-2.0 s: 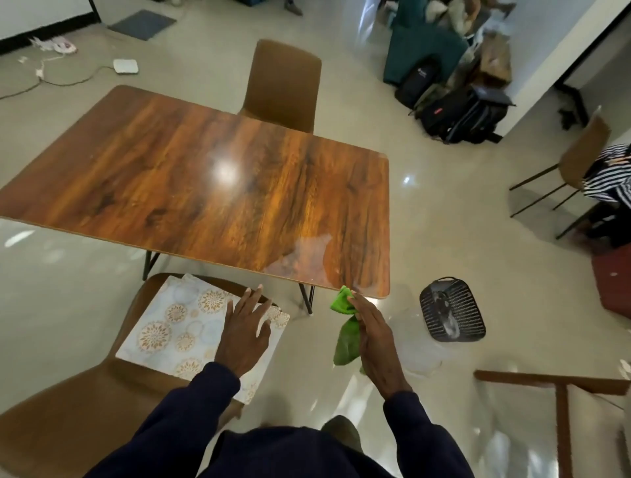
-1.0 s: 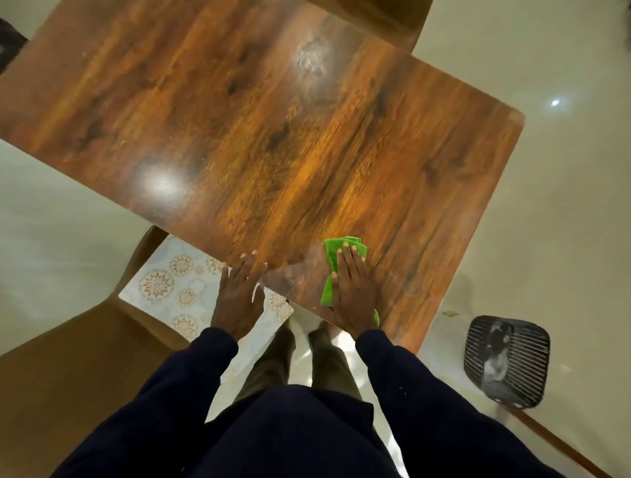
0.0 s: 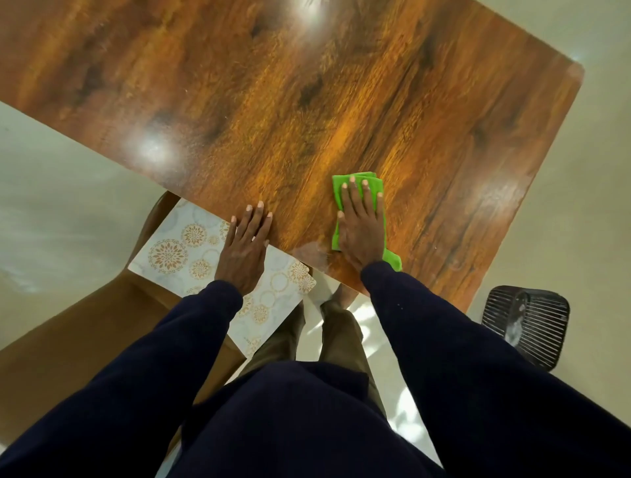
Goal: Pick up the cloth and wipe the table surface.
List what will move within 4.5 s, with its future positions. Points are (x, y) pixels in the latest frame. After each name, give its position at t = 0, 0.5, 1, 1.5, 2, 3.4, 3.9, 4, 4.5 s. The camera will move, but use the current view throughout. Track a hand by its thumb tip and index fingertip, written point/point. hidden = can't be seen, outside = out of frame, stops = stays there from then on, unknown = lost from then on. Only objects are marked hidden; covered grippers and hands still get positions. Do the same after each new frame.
green cleaning cloth: (360, 212) (362, 228) (373, 285) (400, 263) (461, 259) (441, 257) (438, 277) (447, 284) (508, 338)
left hand: (261, 240)/(263, 214) (255, 253)/(254, 226) (268, 256)/(271, 231) (347, 259)/(352, 234) (365, 260)/(364, 234) (351, 280)/(352, 249) (367, 297)/(370, 268) (375, 299)/(377, 271) (469, 319)/(466, 295)
right hand: (342, 212)/(349, 185) (346, 231)/(341, 205) (364, 290)/(352, 267) (395, 271)/(401, 246) (462, 248)/(478, 232) (428, 265)/(439, 237) (432, 301)/(438, 273) (446, 304)/(449, 279) (521, 366)/(532, 337)

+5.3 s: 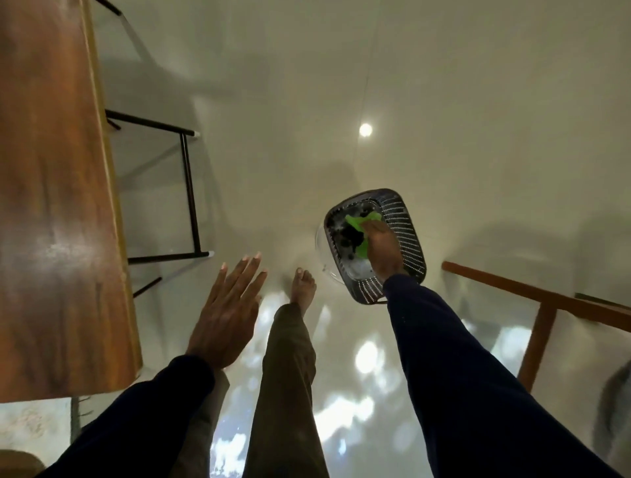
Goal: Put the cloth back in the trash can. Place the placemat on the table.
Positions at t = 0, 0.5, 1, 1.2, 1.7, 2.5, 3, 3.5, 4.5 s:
white floral placemat: (35, 426) (35, 426) (35, 426) (35, 426) (35, 426) (35, 426) (35, 426) (35, 426) (9, 390)
left hand: (254, 298)/(261, 271) (202, 327)/(217, 301) (43, 437)/(71, 392) outside outside outside outside outside outside
right hand: (362, 239)/(362, 228) (349, 269)/(334, 257) (230, 309)/(216, 290) (159, 345)/(148, 323) outside outside outside outside (45, 428)/(58, 406)

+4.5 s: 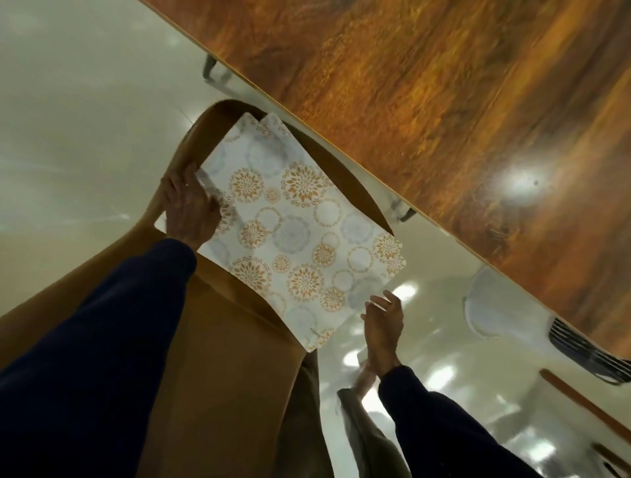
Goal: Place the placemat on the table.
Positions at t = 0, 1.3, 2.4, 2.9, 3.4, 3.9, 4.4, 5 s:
white floral placemat: (284, 232) (366, 333) (598, 326) (622, 260) outside outside outside outside
white floral placemat: (279, 232) (339, 306) (520, 275) (541, 231) (561, 174) (541, 177) (523, 194) (514, 230)
left hand: (212, 205)/(189, 172) (265, 299)/(258, 306) (510, 306)/(506, 309) (543, 234)/(533, 236) (613, 155)/(620, 176) outside/(573, 191) outside/(617, 208) outside
right hand: (370, 307)/(381, 293) (466, 417)/(472, 403) outside outside outside outside outside outside

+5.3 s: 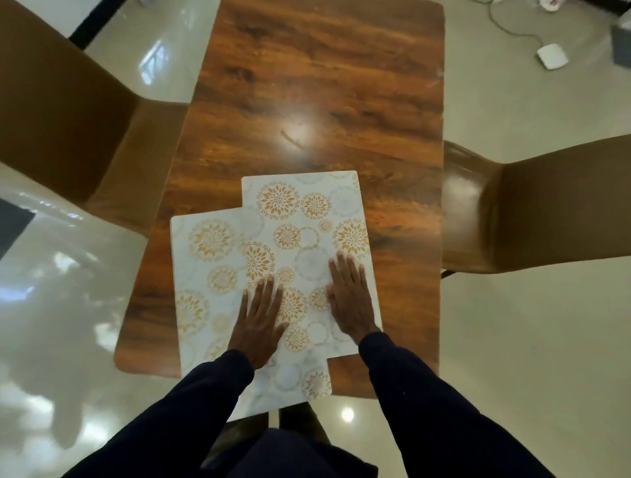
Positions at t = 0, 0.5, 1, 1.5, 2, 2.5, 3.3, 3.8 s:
white floral placemat: (308, 264) (355, 198) (369, 163) (378, 161) (381, 162) (382, 158) (386, 159) (387, 160)
left hand: (286, 319)/(277, 287) (331, 238)/(324, 213) (351, 212)/(347, 187) (356, 206)/(352, 181) (362, 219)/(355, 191) (371, 213)/(362, 186) (375, 216)/(368, 187) (374, 215)/(370, 186)
right hand: (335, 284)/(336, 261) (367, 253)/(370, 230) (388, 214)/(391, 191) (381, 211)/(396, 190) (380, 212)/(396, 193) (387, 208)/(400, 189) (394, 207)/(405, 189) (390, 211)/(405, 191)

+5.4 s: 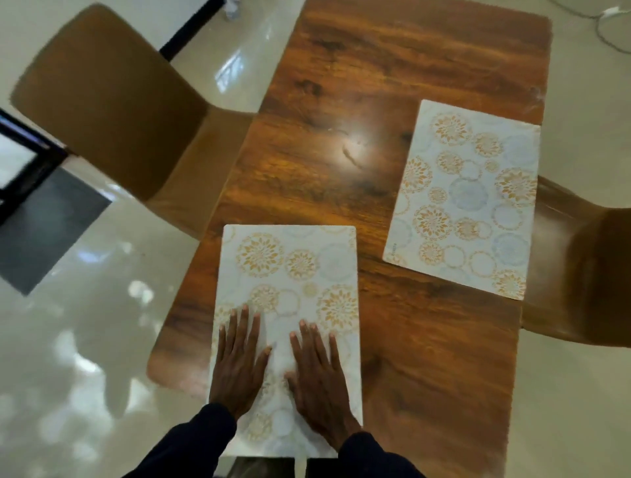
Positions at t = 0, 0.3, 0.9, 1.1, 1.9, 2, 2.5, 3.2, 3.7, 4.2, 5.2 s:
white floral placemat: hidden (290, 288) (293, 238) (287, 238) (300, 192) (301, 184) (299, 156) (298, 152) (297, 150) stops

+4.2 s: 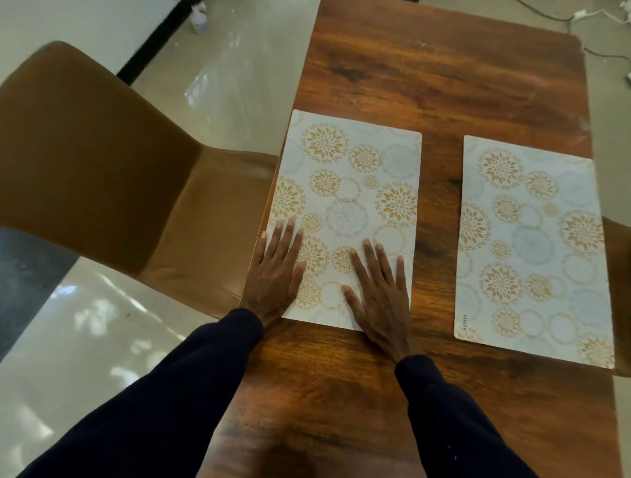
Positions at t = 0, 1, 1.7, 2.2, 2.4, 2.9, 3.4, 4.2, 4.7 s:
white floral placemat: (342, 217) (340, 218) (342, 221) (342, 222) (341, 221) (342, 221) (342, 222) (341, 221) (345, 241)
left hand: (302, 265)/(295, 232) (299, 276)/(288, 243) (297, 294)/(285, 257) (295, 316)/(291, 275) (294, 314)/(290, 274) (286, 300)/(284, 266) (281, 297)/(280, 266) (281, 295)/(276, 264) (275, 319)/(266, 274)
right hand: (347, 284)/(359, 248) (339, 285)/(358, 251) (339, 295)/(354, 257) (334, 316)/(351, 273) (333, 311)/(350, 270) (331, 302)/(349, 266) (330, 307)/(349, 269) (328, 309)/(348, 270) (352, 321)/(367, 286)

